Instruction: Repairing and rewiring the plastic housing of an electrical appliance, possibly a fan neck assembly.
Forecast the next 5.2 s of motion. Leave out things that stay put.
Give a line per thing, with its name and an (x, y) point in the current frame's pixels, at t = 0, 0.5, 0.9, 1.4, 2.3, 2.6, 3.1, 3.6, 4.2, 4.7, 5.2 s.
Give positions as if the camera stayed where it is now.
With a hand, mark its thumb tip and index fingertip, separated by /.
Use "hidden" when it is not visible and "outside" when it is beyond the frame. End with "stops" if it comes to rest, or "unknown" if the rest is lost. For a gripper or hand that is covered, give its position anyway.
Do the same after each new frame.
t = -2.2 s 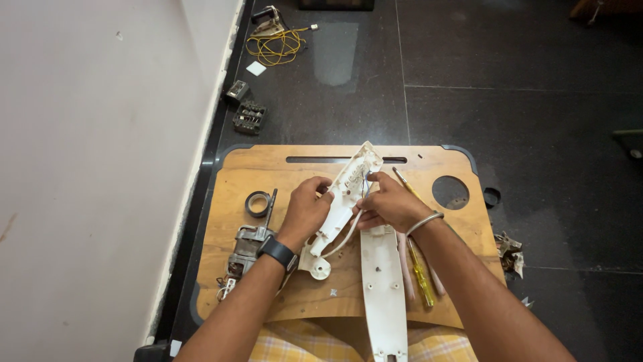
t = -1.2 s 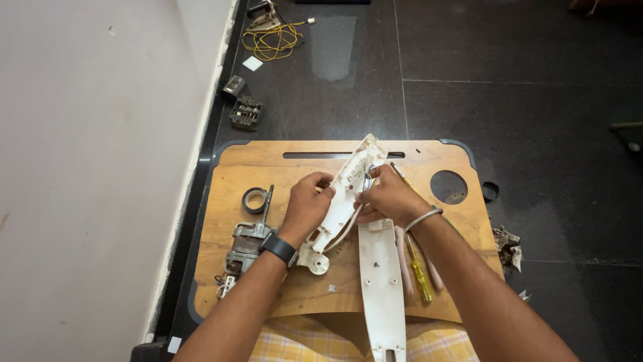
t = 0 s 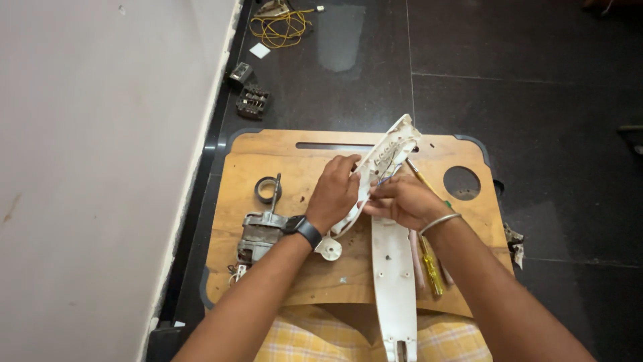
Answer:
white housing half with switch and wires: (374, 173) (375, 178) (376, 176) (379, 172) (361, 193) (362, 197) (366, 197) (366, 198) (366, 206) stops
left hand: (357, 176)/(358, 157) (360, 175)/(351, 171) (359, 175)/(359, 181) (366, 177)/(358, 171) (349, 201)/(344, 195) (349, 202)/(343, 194) (352, 203)/(346, 196) (353, 202)/(348, 195) (353, 206)/(348, 202) (367, 231)/(352, 209) (369, 234)/(356, 196)
right hand: (374, 189)/(368, 186) (377, 183)/(371, 184) (377, 181)/(375, 181) (377, 183)/(379, 183) (379, 176)/(383, 166) (378, 181)/(376, 168) (388, 202)/(383, 168) (384, 212)/(392, 176) (372, 212)/(384, 184) (370, 212)/(385, 187) (367, 210)/(378, 184)

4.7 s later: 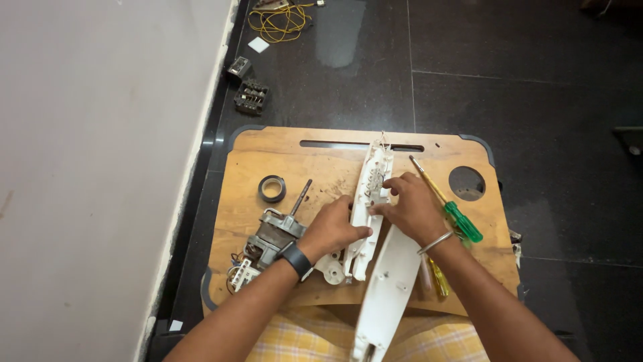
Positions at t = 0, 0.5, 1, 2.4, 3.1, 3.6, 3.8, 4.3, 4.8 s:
cream power cord: hidden hidden hidden (407, 119) (406, 155) stops
left hand: (369, 232)/(354, 210) (372, 234)/(358, 196) (361, 220)/(361, 204) (366, 223)/(355, 205) (364, 219)/(348, 194) (366, 223)/(344, 194) (366, 223)/(344, 188) stops
right hand: (371, 213)/(387, 188) (369, 210)/(380, 185) (404, 169)/(403, 164) (432, 132)/(429, 117) (414, 186)/(398, 185) (408, 190)/(401, 188) stops

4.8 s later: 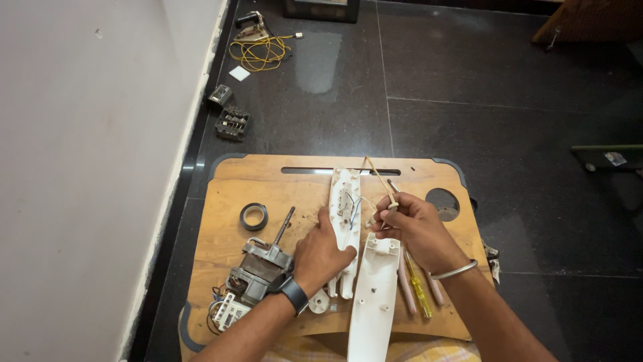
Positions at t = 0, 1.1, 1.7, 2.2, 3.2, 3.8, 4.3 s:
cream power cord: (380, 179) (377, 182) (349, 215) (353, 190) (368, 222) (370, 202) (368, 213)
left hand: (349, 249)/(324, 208) (359, 243)/(349, 195) (337, 208)/(346, 196) (326, 191)/(336, 182) (347, 235)/(351, 229) (331, 215)/(340, 205) (321, 217)/(342, 210)
right hand: (385, 212)/(379, 211) (382, 199)/(371, 211) (361, 237)/(356, 232) (380, 204)/(369, 194) (383, 197)/(385, 185) (409, 184)/(404, 175) (392, 191)/(392, 186)

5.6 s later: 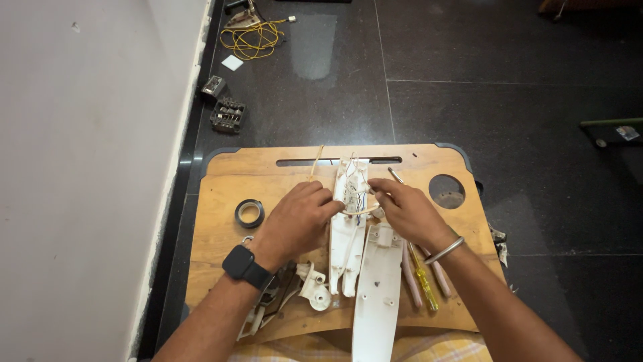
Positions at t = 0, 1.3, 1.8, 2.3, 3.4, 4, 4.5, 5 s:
cream power cord: (360, 212) (357, 169) (363, 178) (366, 186) (362, 206) (365, 214) (360, 181) (356, 154)
left hand: (331, 220)/(340, 209) (318, 197)/(332, 177) (328, 203)/(337, 186) (327, 208)/(341, 196) (333, 216)/(342, 210) (350, 223)/(335, 212) (336, 182)/(332, 179) (325, 167)/(319, 176)
right hand: (377, 194)/(371, 182) (354, 173)/(361, 176) (354, 172)/(361, 167) (359, 168)/(360, 172) (376, 170)/(369, 150) (392, 173)/(382, 169) (389, 193)/(370, 222) (377, 191)/(372, 192)

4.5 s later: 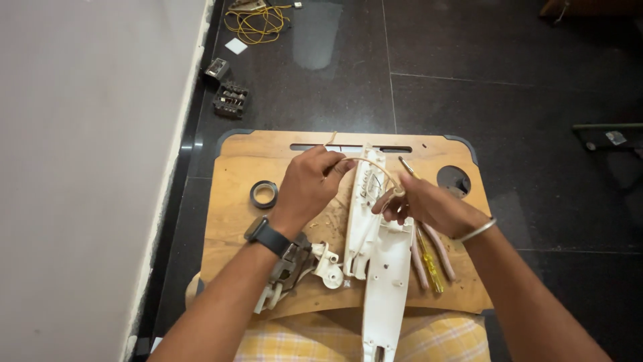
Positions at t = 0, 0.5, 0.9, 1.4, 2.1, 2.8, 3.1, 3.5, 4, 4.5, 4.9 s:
cream power cord: (374, 164) (370, 137) (384, 165) (386, 168) (374, 183) (367, 162) (367, 163) (365, 164) (363, 161) (365, 163) (361, 159)
left hand: (351, 163)/(346, 161) (341, 148)/(333, 157) (365, 181)/(363, 176) (357, 160)/(363, 158) (366, 167)/(371, 173) (346, 208)/(343, 200) (347, 210)/(342, 202) (351, 216)/(346, 209) (352, 207)/(348, 207) (340, 211)/(341, 204) (350, 209)/(335, 188)
right hand: (401, 176)/(381, 204) (388, 175)/(383, 176) (384, 187)/(373, 191) (359, 212)/(372, 203) (373, 214)/(378, 205) (368, 212)/(373, 195) (365, 213)/(370, 193) (375, 197)/(371, 187) (369, 188)/(369, 181) (373, 188)/(372, 183) (367, 182)/(374, 175)

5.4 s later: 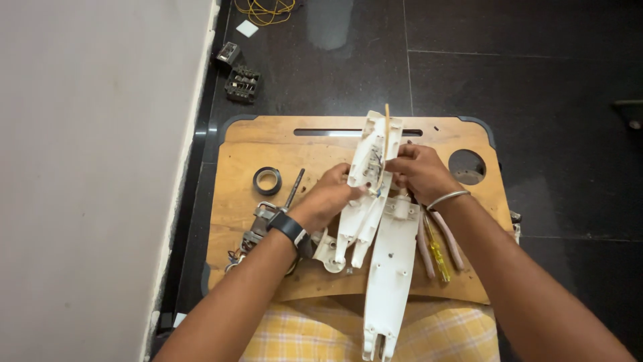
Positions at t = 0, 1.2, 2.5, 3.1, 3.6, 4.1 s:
cream power cord: (387, 139) (388, 143) (389, 140) (372, 142) stops
small round white knob: hidden hidden hidden (391, 184) (390, 184) (401, 166)
left hand: (367, 190)/(363, 174) (382, 197)/(369, 180) (381, 196)/(374, 178) (372, 187)/(361, 174) stops
right hand: (385, 166)/(384, 159) (386, 171)/(384, 160) (377, 161)/(380, 157) (413, 163)/(423, 161) (397, 187)/(394, 172) (404, 167)/(402, 158)

